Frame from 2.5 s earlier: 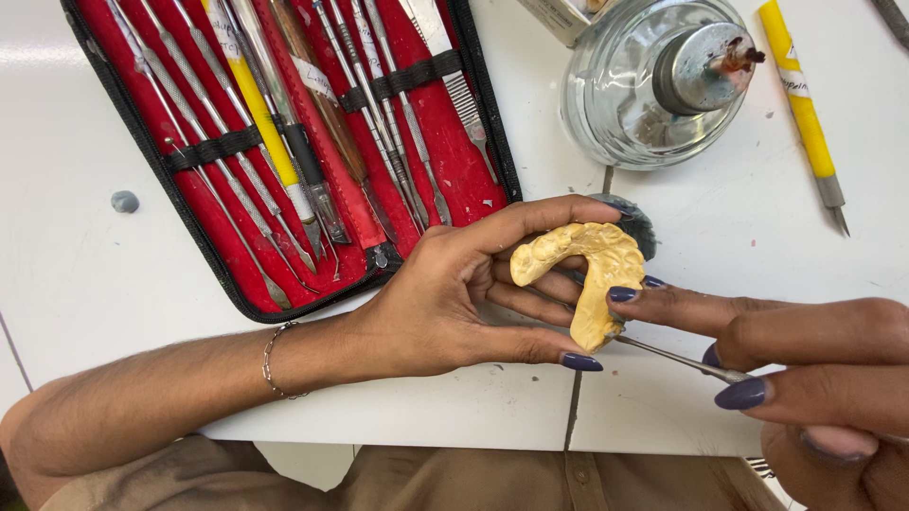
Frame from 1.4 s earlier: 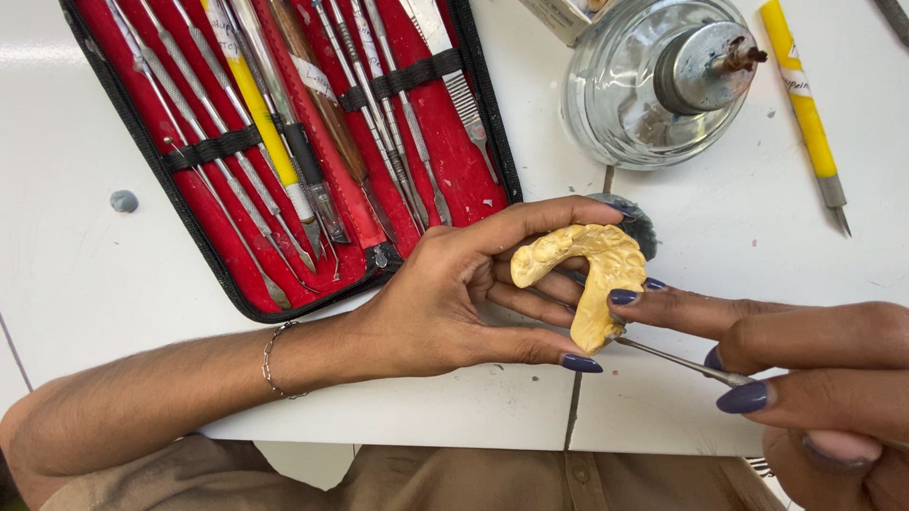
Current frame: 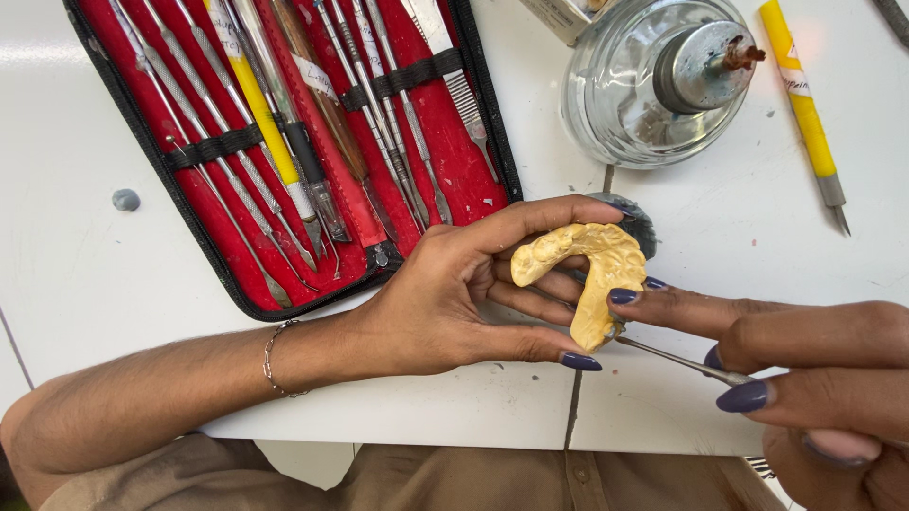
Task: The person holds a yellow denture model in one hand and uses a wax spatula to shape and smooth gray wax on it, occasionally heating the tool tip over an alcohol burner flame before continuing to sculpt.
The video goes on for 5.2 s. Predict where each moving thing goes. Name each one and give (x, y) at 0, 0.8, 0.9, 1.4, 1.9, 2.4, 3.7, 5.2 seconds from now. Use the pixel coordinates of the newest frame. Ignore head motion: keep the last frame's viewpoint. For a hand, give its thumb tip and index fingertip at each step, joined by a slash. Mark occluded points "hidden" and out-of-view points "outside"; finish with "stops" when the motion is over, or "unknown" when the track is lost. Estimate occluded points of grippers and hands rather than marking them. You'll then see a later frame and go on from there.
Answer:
yellow denture model: (601, 268) (585, 281) (587, 281) (589, 285) (586, 279) (567, 274) (561, 274) (558, 276)
metal wax spatula: (760, 385) (853, 214) (785, 198) (726, 239) stops
yellow-handled carving knife: (804, 111) (804, 111) (804, 111) (804, 111) outside (800, 419) (759, 428) (769, 439)
left hand: (568, 351)/(598, 210) (551, 354)/(579, 233) (553, 353)/(580, 231) (553, 355)/(584, 228) (554, 350)/(581, 223) (547, 339)/(552, 224) (543, 338)/(543, 230) (542, 340)/(541, 228)
right hand: (742, 392)/(754, 416) (822, 226)/(849, 173) (781, 259)/(801, 184) (762, 242)/(801, 191) (806, 236)/(842, 191) (686, 385)/(731, 351) (655, 399)/(683, 366) (664, 404)/(713, 384)

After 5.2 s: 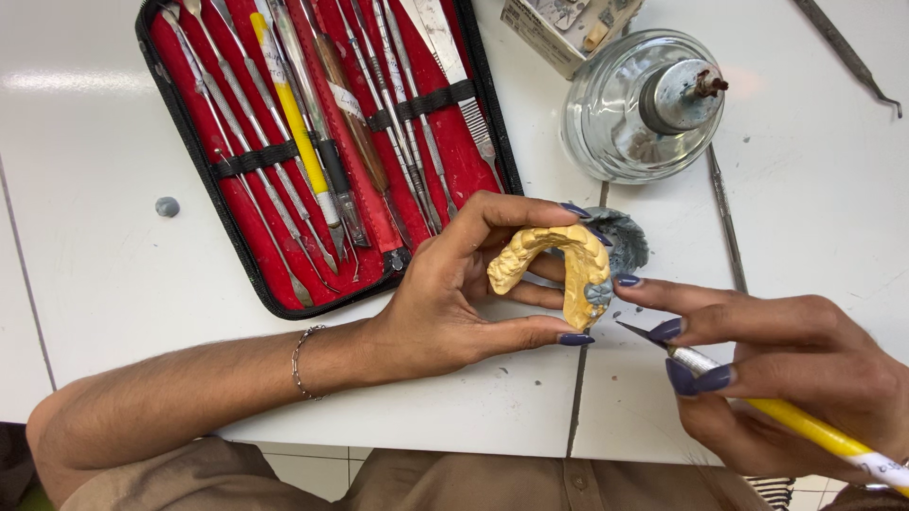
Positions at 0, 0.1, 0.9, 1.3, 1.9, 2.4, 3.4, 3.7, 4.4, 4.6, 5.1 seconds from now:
yellow-handled carving knife: (785, 413) (780, 421) (761, 424) (758, 422) (761, 423) (763, 424) (779, 380) (783, 366) (784, 355) stops
left hand: (559, 326)/(559, 217) (561, 327)/(556, 223) (564, 326)/(560, 222) (563, 326)/(554, 226) (562, 326)/(553, 228) (563, 325)/(555, 226) (562, 327)/(567, 213) stops
right hand: (678, 398)/(727, 370) (672, 402)/(712, 373) (666, 409)/(693, 393) (670, 403)/(680, 385) (670, 402)/(686, 387) (668, 405)/(684, 372) (685, 380)/(700, 340) (691, 368)/(714, 325) (686, 355)/(709, 319) (683, 355)/(707, 316) (698, 365)/(701, 317)

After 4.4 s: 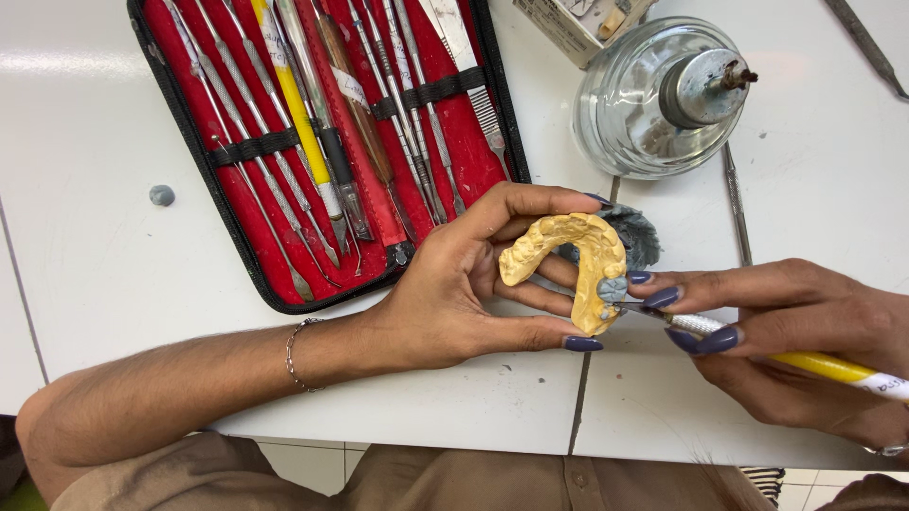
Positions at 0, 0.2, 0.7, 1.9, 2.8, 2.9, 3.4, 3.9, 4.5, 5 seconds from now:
metal wax spatula: (741, 230) (741, 230) (741, 230) (741, 230) (882, 116) (899, 91) outside outside (801, 340) (906, 116)
yellow-handled carving knife: (798, 359) (798, 358) (799, 359) (822, 157) (814, 164) stops
left hand: (572, 331)/(583, 205) (571, 330)/(586, 203) (568, 331)/(583, 208) (564, 324)/(586, 192) (567, 328)/(592, 202) (568, 329)/(592, 203) (570, 341)/(589, 211) (566, 332)/(581, 187) (568, 337)/(581, 188) (572, 329)/(583, 163)
right hand: (693, 355)/(720, 321) (690, 355)/(718, 318) (704, 366)/(711, 318) (794, 218)/(822, 219) (875, 93)/(866, 91) outside/(890, 96) outside/(903, 144) outside/(908, 141) (747, 325)/(719, 298) (899, 177)/(861, 164)

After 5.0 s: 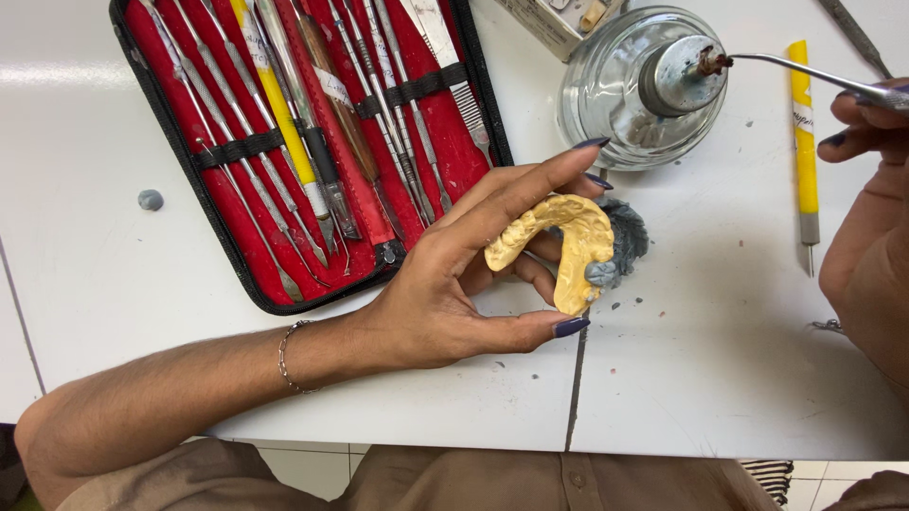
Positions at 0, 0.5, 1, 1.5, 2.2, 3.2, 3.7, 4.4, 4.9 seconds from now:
yellow denture model: (575, 237) (571, 232) (573, 233) (576, 234) (589, 248) stops
metal wax spatula: (891, 97) (795, 221) (803, 192) (885, 94) (785, 363) (779, 368) stops
left hand: (562, 324)/(568, 156) (556, 323)/(547, 178) (557, 324)/(552, 192) (562, 320)/(550, 187) (567, 334)/(579, 193) (574, 334)/(583, 200) unknown
right hand: (892, 161)/(854, 150) (745, 224)/(739, 205) (732, 209)/(721, 203) (884, 127)/(849, 148) (780, 355)/(747, 358) (702, 377)/(724, 369) (690, 386)/(724, 372) (703, 366)/(718, 360) (694, 383)/(720, 365)

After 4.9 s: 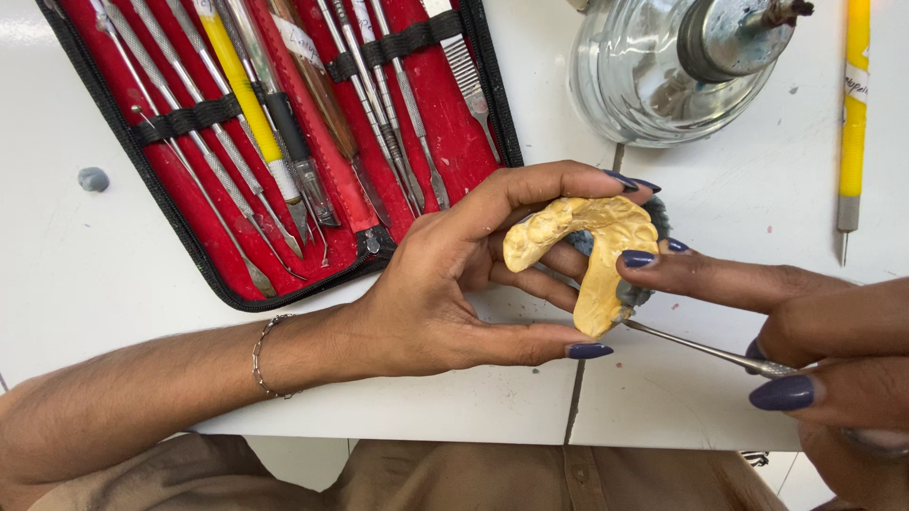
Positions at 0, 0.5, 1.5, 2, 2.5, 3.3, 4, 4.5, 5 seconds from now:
yellow denture model: (605, 244) (606, 246) (605, 246) (604, 246) (602, 250) (598, 231) (581, 217) stops
metal wax spatula: (812, 380) (812, 381) (810, 381) (808, 384) (890, 263) outside (856, 203) (814, 185) (813, 174)
left hand: (582, 339)/(595, 187) (582, 341)/(596, 187) (581, 345)/(594, 192) (579, 343)/(593, 190) (576, 340)/(588, 201) (571, 323)/(576, 181) (561, 314)/(547, 174) (565, 317)/(551, 186) (565, 314)/(556, 189)
right hand: (715, 390)/(749, 374) (711, 391)/(746, 366) (720, 404)/(751, 370) (731, 388)/(736, 373) (817, 283)/(834, 280) (860, 151)/(865, 150) (836, 186)/(825, 177) (724, 205)/(718, 191) (751, 184)/(747, 174)

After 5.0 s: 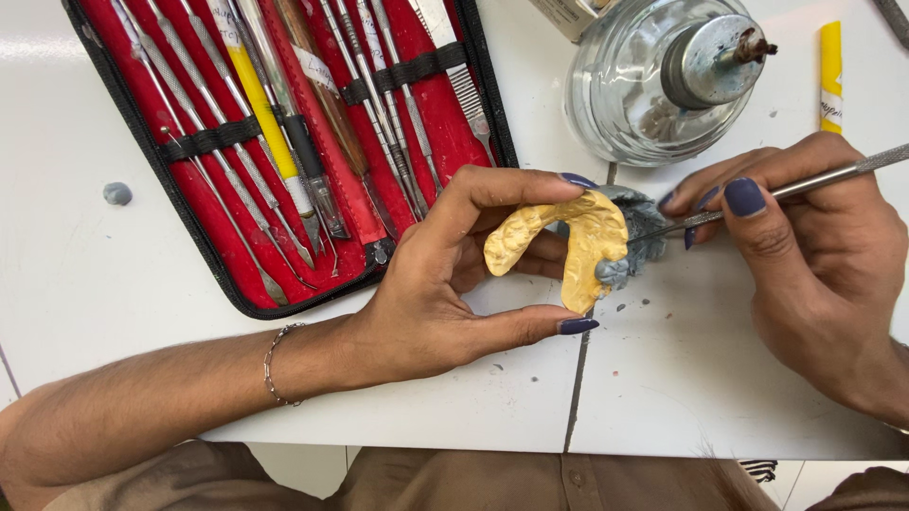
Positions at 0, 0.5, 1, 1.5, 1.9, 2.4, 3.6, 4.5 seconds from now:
yellow denture model: (581, 236) (584, 234) (585, 230) (608, 238) (616, 245) (616, 243) hidden (614, 245)
metal wax spatula: (795, 189) (882, 153) (890, 80) (829, 342) (824, 364) (809, 356) (805, 356) (876, 12)
left hand: (563, 321)/(554, 203) (564, 317)/(556, 197) (565, 311)/(558, 191) (569, 321)/(590, 169) (573, 331)/(599, 186) (574, 327)/(600, 186) unknown
right hand: (738, 198)/(735, 189) (889, 191)/(862, 192) (897, 208)/(875, 213) (770, 325)/(757, 318) (752, 368)/(741, 357) (749, 361)/(738, 355) (742, 363)/(739, 368) (859, 111)/(840, 140)

